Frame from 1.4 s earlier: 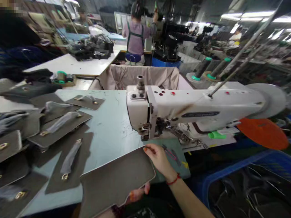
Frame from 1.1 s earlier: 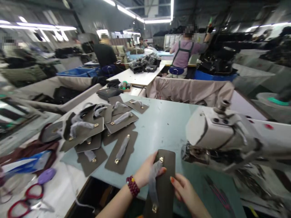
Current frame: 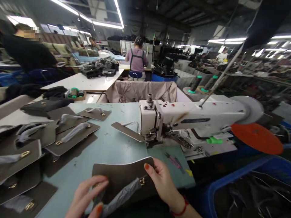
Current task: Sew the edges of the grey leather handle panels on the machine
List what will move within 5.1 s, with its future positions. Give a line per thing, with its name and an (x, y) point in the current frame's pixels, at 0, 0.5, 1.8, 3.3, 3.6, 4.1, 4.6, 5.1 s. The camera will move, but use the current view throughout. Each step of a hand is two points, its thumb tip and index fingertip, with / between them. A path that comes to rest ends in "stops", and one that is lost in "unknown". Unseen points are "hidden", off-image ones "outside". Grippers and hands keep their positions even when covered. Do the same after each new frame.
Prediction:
grey leather panel with wrapped handle: (125, 183) (154, 185) (131, 135) (128, 134) (126, 136) (121, 144) (129, 158) (130, 157)
left hand: (100, 196)/(106, 181) (126, 174)/(129, 168) (134, 131)/(136, 130) (136, 142)/(133, 147) (137, 143)/(133, 149) (140, 149)/(140, 152) (152, 161)/(158, 172) (126, 132)/(124, 131)
right hand: (145, 164)/(142, 167) (182, 172)/(179, 169) (146, 142)/(143, 150) (143, 141)/(138, 148) (143, 142)/(138, 148) (145, 143)/(143, 154) (158, 148)/(156, 152) (179, 161)/(175, 160)

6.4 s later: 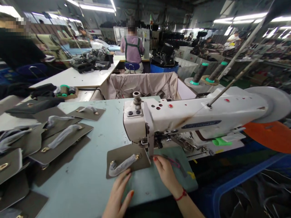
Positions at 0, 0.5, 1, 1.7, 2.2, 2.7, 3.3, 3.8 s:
grey leather panel with wrapped handle: (127, 161) (123, 164) (112, 163) (107, 161) (111, 158) (115, 158) stops
left hand: (132, 188)/(134, 173) (128, 153)/(133, 147) (135, 160)/(139, 148) (135, 158)/(138, 148) (137, 153)/(136, 146) (134, 154)/(132, 151) (135, 152)/(135, 152) (136, 152)/(134, 149)
right hand: (156, 158)/(152, 160) (141, 157)/(139, 157) (142, 160)/(138, 161) (142, 154)/(139, 161) (142, 149)/(139, 151) (143, 153)/(141, 161) (146, 161)/(142, 165) (145, 156)/(142, 164)

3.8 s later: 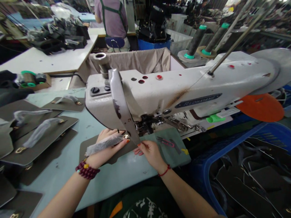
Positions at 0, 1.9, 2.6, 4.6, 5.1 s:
grey leather panel with wrapped handle: (108, 149) (101, 141) (108, 143) (114, 146) (110, 151)
left hand: (127, 140)/(126, 136) (123, 148)/(122, 138) (131, 138)/(130, 146) (126, 144)/(129, 146) unknown
right hand: (138, 142)/(136, 150) (135, 133)/(132, 142) (134, 133)/(134, 142) (133, 140)/(129, 141) (125, 136)/(124, 142)

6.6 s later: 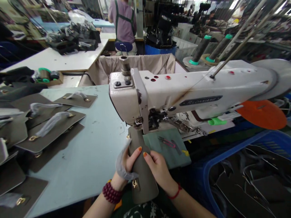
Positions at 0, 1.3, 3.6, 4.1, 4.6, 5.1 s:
grey leather panel with wrapped handle: (141, 165) (134, 146) (121, 135) (125, 138) (129, 140) (131, 139)
left hand: (140, 146)/(139, 137) (136, 124)/(137, 119) unknown
right hand: (144, 153)/(145, 162) (139, 133)/(138, 140) (138, 131)/(133, 136) (139, 136)/(133, 141) (141, 133)/(138, 137) (138, 134)/(136, 140)

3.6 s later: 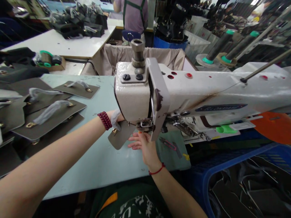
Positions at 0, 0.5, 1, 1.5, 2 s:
grey leather panel with wrapped handle: (122, 133) (125, 136) (129, 139) (132, 139) (133, 136)
right hand: (140, 131)/(134, 135) (140, 137)/(134, 140) (143, 133)/(139, 136) (140, 133)/(137, 139) (139, 134)/(137, 139)

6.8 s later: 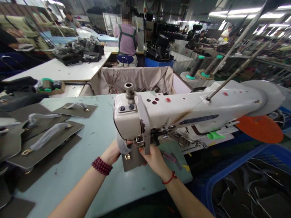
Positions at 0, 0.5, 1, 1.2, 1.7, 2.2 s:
grey leather panel with wrapped handle: (134, 154) (126, 148) (124, 146) (123, 144) (120, 142) (119, 144)
left hand: (135, 140)/(136, 133) (126, 159)/(131, 152) (134, 152)/(132, 164) (134, 148)/(134, 155) (133, 144)/(132, 153) (119, 159)/(124, 154)
right hand: (139, 149)/(141, 157) (138, 152)/(137, 161) (138, 150)/(136, 158) (138, 146)/(135, 153) (137, 152)/(134, 158) (136, 146)/(134, 157)

